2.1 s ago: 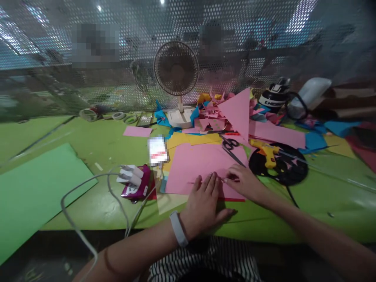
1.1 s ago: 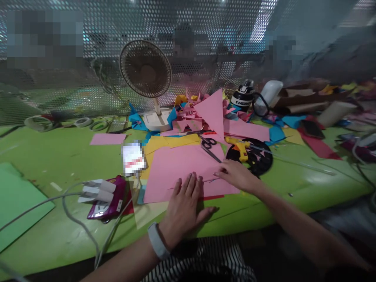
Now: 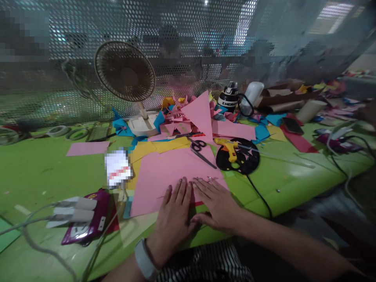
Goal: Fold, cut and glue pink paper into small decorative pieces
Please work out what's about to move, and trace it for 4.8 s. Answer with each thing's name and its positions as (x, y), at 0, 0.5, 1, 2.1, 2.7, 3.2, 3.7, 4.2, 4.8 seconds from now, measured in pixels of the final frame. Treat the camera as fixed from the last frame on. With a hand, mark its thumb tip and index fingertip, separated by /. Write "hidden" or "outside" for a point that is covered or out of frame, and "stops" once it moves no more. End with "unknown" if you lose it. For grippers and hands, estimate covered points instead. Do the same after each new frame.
folded pink paper piece: (189, 194) (192, 196) (181, 201) (191, 196) (193, 197) (186, 200) (185, 201) (179, 192) (175, 201)
left hand: (200, 218)/(193, 186) (200, 224)/(188, 188) (166, 228)/(156, 196) (195, 190)/(186, 196) (199, 192)/(186, 195) (169, 201)/(155, 212) (167, 194)/(156, 205) (166, 169)/(163, 179) (172, 176)/(172, 187)
right hand: (195, 218)/(192, 186) (205, 210)/(203, 181) (204, 213)/(202, 182) (194, 191)/(204, 188) (199, 188)/(209, 187) (196, 190)/(208, 187) (200, 190)/(203, 187) (187, 175)/(181, 172) (184, 208)/(168, 213)

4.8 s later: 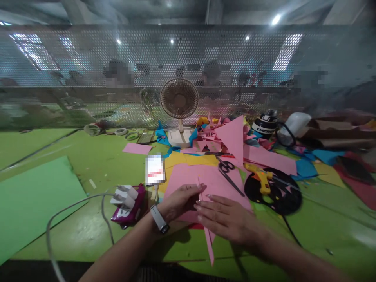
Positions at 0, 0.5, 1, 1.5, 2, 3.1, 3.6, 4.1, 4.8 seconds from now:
folded pink paper piece: (204, 211) (199, 196) (194, 185) (199, 187) (200, 186) (195, 181) stops
left hand: (204, 187)/(201, 197) (200, 183)/(201, 195) (195, 183)/(203, 178) (202, 189)/(207, 195) (202, 188)/(207, 184) (187, 175)/(186, 165) (186, 174)/(188, 165) (201, 187)/(201, 176) (202, 188)/(194, 188)
right hand: (211, 222)/(197, 221) (205, 217)/(194, 210) (198, 196)/(195, 190) (202, 195)/(199, 196) (200, 194)/(197, 196) (204, 181)/(201, 182) (208, 177)/(206, 184) (211, 177)/(211, 189) (211, 177)/(215, 190)

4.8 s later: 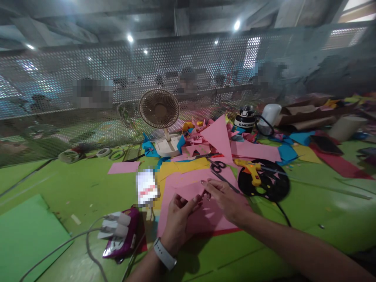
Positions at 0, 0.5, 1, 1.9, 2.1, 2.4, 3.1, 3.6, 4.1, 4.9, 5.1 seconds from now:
folded pink paper piece: (190, 191) (190, 190) (189, 190) (191, 190) (192, 189) (193, 188) (198, 201) (197, 188) (193, 189) (194, 186) (195, 186)
left hand: (197, 197)/(189, 199) (197, 197)/(193, 191) (200, 197)/(197, 193) (199, 198)/(197, 190) (200, 198)/(197, 189) (187, 190)/(194, 186) (192, 195)/(189, 185) (192, 195)/(190, 189) (180, 187)/(179, 185) (186, 190)/(187, 198) (188, 190)/(188, 199)
right hand: (203, 183)/(210, 196) (209, 172)/(207, 181) (199, 189)/(206, 195) (208, 174)/(208, 177) (209, 170)/(207, 176) (202, 183)/(202, 187) (212, 179)/(199, 181) (201, 186)/(216, 190) (198, 190)/(204, 197) (215, 170)/(219, 168) (217, 171)/(219, 170)

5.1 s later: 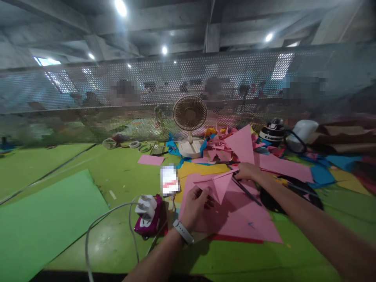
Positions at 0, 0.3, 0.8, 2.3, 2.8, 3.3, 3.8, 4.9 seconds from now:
folded pink paper piece: (219, 185) (217, 182) (217, 181) (206, 174) stops
black-handled scissors: (235, 171) (238, 171) (243, 176) (226, 208) stops
left hand: (211, 187)/(210, 196) (208, 185)/(207, 194) (208, 184)/(207, 192) (200, 181)/(200, 189) (201, 182)/(200, 191) (201, 183)/(200, 190) stops
right hand: (237, 177)/(239, 177) (241, 176)/(247, 180) (246, 180)/(253, 181) (223, 214)/(229, 217) (222, 213)/(228, 217) (222, 213)/(227, 216) (222, 213)/(229, 217) (220, 212)/(230, 217)

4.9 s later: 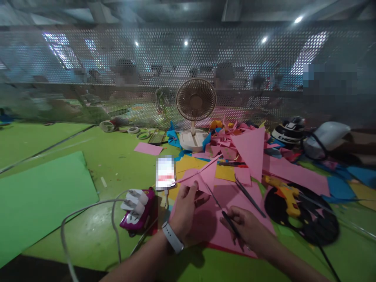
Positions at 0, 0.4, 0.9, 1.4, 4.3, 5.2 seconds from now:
folded pink paper piece: (206, 175) (209, 178) (211, 179) (216, 180) (211, 190) (214, 195)
black-handled scissors: (223, 212) (223, 210) (224, 210) (224, 208) (250, 152) (255, 152)
left hand: (197, 181)/(196, 193) (199, 182)/(198, 194) (202, 185)/(200, 196) (204, 186)/(201, 198) (199, 182)/(194, 190) (210, 189)/(201, 191)
right hand: (217, 219)/(228, 225) (219, 217)/(227, 224) (220, 215)/(228, 224) (221, 213)/(227, 222) (252, 146)/(255, 152) (233, 212)/(220, 202)

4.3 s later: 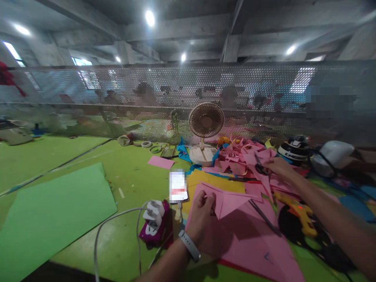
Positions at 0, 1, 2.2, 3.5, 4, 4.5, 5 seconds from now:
folded pink paper piece: (226, 201) (229, 206) (232, 221) stops
left hand: (215, 193)/(209, 201) (226, 200)/(217, 202) (227, 223)/(229, 219) (228, 225)/(226, 220) (234, 245)/(233, 240) (230, 243)/(231, 240) (240, 245)/(239, 227)
right hand: (261, 161)/(264, 166) (249, 225)/(235, 213) (243, 221)/(243, 224) (241, 216)/(242, 222) (241, 216)/(242, 219) stops

